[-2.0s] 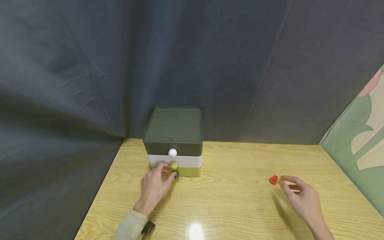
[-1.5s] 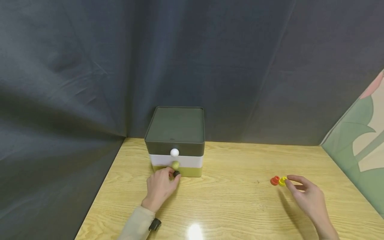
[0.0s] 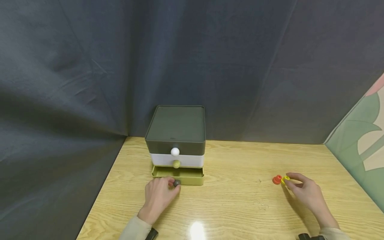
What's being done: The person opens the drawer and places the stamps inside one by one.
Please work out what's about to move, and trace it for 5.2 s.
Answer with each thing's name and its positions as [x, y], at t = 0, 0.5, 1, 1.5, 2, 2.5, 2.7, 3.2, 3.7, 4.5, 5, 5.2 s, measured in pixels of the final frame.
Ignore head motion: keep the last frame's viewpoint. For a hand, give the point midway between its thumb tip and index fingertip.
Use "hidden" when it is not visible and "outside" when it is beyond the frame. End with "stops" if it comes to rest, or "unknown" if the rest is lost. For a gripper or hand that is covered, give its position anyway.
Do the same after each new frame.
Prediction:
olive green drawer with dark knob: [178, 177] [178, 182] [177, 184] stops
small yellow stamp: [285, 180] [285, 180] [285, 180] [291, 177] [274, 174] [247, 173] [237, 174] [212, 175] [192, 178] [178, 180] stops
left hand: [181, 185] [181, 195] [180, 198] [157, 172] stops
right hand: [290, 177] [290, 176] [290, 176] [298, 173] [280, 172] [254, 171] [243, 172] [217, 174] [196, 177] [181, 179] stops

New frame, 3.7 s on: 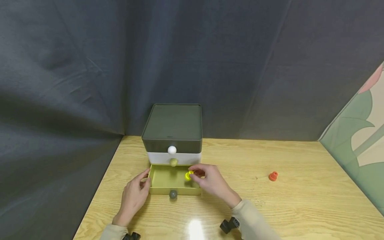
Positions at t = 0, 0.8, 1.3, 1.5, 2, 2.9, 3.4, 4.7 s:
small yellow stamp: [189, 176] [175, 178] stops
right hand: [193, 175] [178, 178] [177, 179] [177, 179] [183, 174] [208, 174] [226, 171] [282, 170]

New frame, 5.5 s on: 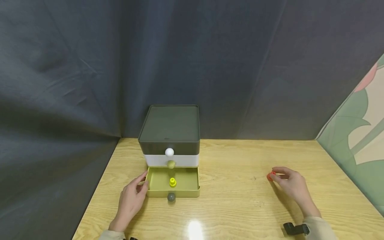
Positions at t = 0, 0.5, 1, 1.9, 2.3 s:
small red stamp: [271, 176] [267, 175] [251, 175] [208, 179] [190, 178]
right hand: [276, 172] [273, 172] [255, 173] [213, 178] [193, 177]

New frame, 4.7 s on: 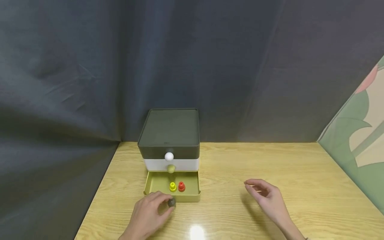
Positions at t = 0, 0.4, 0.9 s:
right hand: [250, 184] [267, 185] [274, 186]

